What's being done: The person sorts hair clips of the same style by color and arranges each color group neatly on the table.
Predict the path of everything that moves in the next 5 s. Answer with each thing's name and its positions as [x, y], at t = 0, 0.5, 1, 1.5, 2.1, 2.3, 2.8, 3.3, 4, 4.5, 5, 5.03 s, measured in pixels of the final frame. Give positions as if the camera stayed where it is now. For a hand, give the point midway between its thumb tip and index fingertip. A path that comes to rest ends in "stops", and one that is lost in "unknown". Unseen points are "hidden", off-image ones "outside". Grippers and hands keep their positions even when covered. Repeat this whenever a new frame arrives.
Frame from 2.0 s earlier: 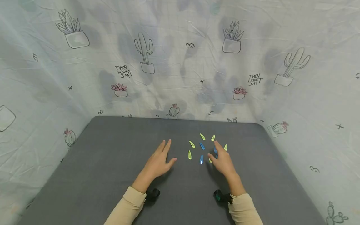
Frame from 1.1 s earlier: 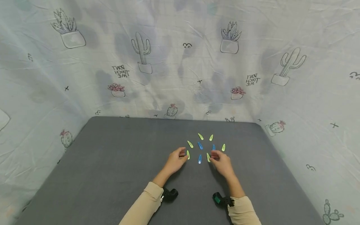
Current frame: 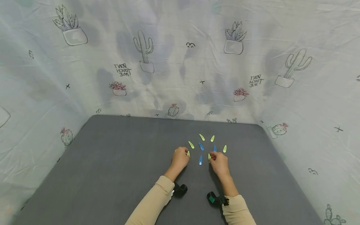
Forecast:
light green snap hair clip: [188, 154] [189, 154] [186, 152] [170, 148] [160, 146] stops
light green snap hair clip: [209, 157] [210, 157] [210, 158] [209, 156] [208, 155] [208, 155] [200, 152] [183, 151] [168, 147] [164, 146] stops
left hand: [187, 155] [186, 154] [183, 152] [168, 148] [157, 145] stops
right hand: [209, 158] [209, 158] [209, 157] [208, 156] [208, 155] [207, 154] [199, 152] [182, 151] [166, 146] [162, 145] stops

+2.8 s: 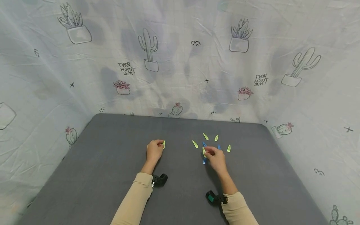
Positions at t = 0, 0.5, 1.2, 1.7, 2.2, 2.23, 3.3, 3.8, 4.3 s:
light green snap hair clip: [204, 152] [187, 151] [172, 146] [168, 145] stops
right hand: [203, 152] [186, 151] [170, 146] [166, 144] [166, 145] [166, 144] [183, 140] [200, 139] [219, 140]

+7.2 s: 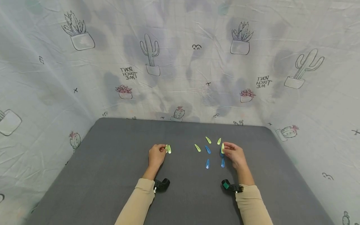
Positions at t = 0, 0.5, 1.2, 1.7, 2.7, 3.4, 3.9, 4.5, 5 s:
light green snap hair clip: [223, 149] [201, 147] [182, 149] [175, 149] [172, 148] stops
right hand: [222, 147] [200, 146] [180, 148] [173, 147] [171, 147] [177, 145] [192, 141] [197, 142] [196, 143]

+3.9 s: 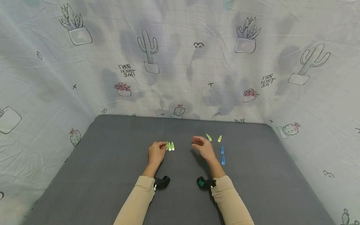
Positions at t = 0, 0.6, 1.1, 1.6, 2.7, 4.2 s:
light green snap hair clip: [197, 148] [197, 148] [197, 144] [197, 144] [187, 145] [176, 146]
right hand: [191, 142] [197, 143] [196, 144] [195, 144] [186, 145] [175, 145]

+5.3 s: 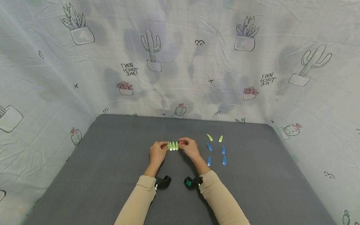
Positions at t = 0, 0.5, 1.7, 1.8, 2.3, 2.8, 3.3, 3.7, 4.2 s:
right hand: [177, 143] [182, 142] [215, 139] [218, 139] [222, 140] [221, 139] [221, 138] [222, 138] [220, 136]

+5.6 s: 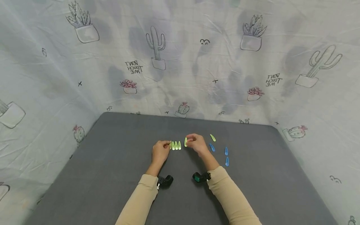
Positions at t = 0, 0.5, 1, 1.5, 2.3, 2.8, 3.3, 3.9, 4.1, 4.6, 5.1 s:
right hand: [185, 141] [182, 145] [182, 146] [185, 143] [202, 137] [212, 138] [214, 137] [212, 137] stops

